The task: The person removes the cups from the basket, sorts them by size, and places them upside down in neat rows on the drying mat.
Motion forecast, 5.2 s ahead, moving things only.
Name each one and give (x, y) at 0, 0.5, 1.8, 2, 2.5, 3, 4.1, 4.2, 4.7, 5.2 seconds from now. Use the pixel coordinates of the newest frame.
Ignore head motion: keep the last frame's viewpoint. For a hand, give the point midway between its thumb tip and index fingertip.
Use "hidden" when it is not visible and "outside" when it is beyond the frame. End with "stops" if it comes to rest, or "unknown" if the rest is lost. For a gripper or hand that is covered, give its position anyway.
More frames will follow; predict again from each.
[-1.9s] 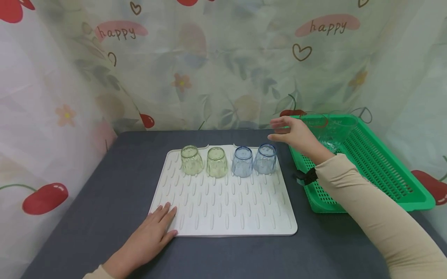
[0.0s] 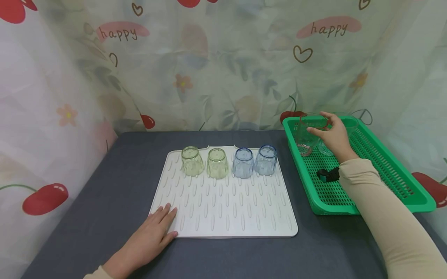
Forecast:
tall pink glass: (309, 137) (309, 137) (308, 137) (308, 137) (306, 138) (308, 137) (320, 123) (319, 120) (306, 127) (279, 151)
right hand: (310, 120) (310, 119) (307, 127) (306, 127) (303, 127) (308, 124) (321, 115) (322, 114) (308, 122) (282, 145)

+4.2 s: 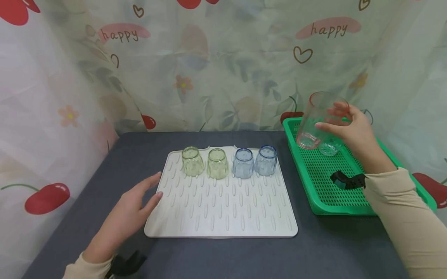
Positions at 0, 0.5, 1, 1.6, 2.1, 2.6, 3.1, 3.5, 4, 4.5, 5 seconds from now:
tall pink glass: (318, 121) (305, 127) (278, 151) (253, 182) (241, 201) (238, 205) (235, 202) (231, 195) (230, 194) (228, 193) (253, 206)
left hand: (166, 181) (161, 172) (179, 178) (215, 186) (231, 194) (234, 197) (231, 195) (226, 188) (223, 187) (209, 185) (202, 192)
right hand: (321, 114) (308, 122) (282, 146) (256, 177) (244, 193) (240, 197) (239, 194) (234, 203) (234, 210) (247, 201) (260, 184)

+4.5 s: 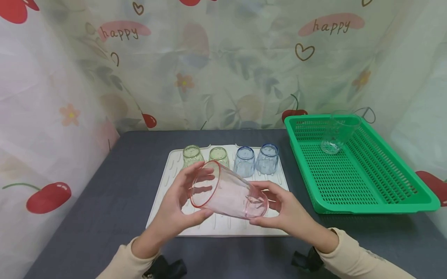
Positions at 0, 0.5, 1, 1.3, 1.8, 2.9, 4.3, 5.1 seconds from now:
tall pink glass: (229, 192) (254, 205) (254, 202) (253, 199) (251, 198) (220, 191) (208, 189) (206, 190)
left hand: (210, 184) (203, 191) (202, 203) (196, 203) (182, 208) (178, 214) (182, 215) (183, 216)
right hand: (248, 200) (261, 183) (256, 183) (254, 180) (252, 179) (218, 176) (205, 175) (202, 174)

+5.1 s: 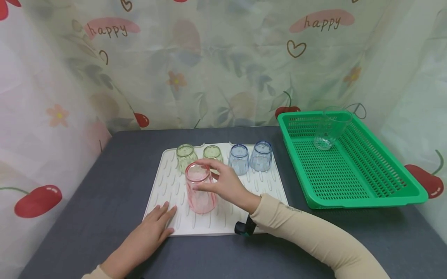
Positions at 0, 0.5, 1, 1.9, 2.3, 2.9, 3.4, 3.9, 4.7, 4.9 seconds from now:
right hand: (195, 173) (194, 173) (194, 174) (194, 172) (196, 169) (220, 140) (277, 108) (315, 96) (336, 102) (336, 106)

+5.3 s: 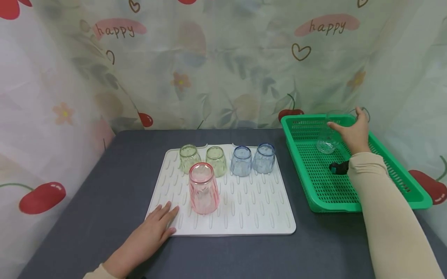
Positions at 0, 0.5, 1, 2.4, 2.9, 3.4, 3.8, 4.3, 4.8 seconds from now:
tall clear glass: (334, 133) (334, 133) (333, 132) (335, 126) (338, 118) (333, 116) (318, 119) (291, 141) (264, 162)
left hand: (179, 215) (179, 215) (179, 215) (178, 215) (168, 205) (163, 183) (170, 173) (183, 169) (205, 175)
right hand: (339, 114) (339, 119) (335, 125) (336, 113) (341, 106) (338, 107) (324, 110) (293, 129) (264, 156)

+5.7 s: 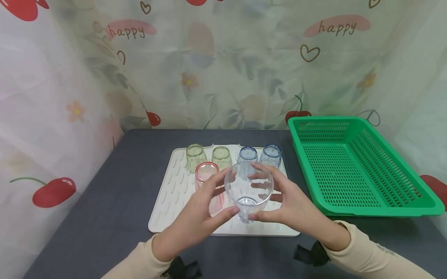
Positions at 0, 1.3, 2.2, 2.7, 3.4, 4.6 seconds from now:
tall clear glass: (248, 192) (239, 199) (233, 192) (234, 193) (239, 208) (260, 190)
left hand: (236, 187) (235, 190) (223, 183) (212, 179) (178, 171) (188, 202)
right hand: (248, 186) (240, 199) (244, 207) (251, 202) (261, 197) (265, 173)

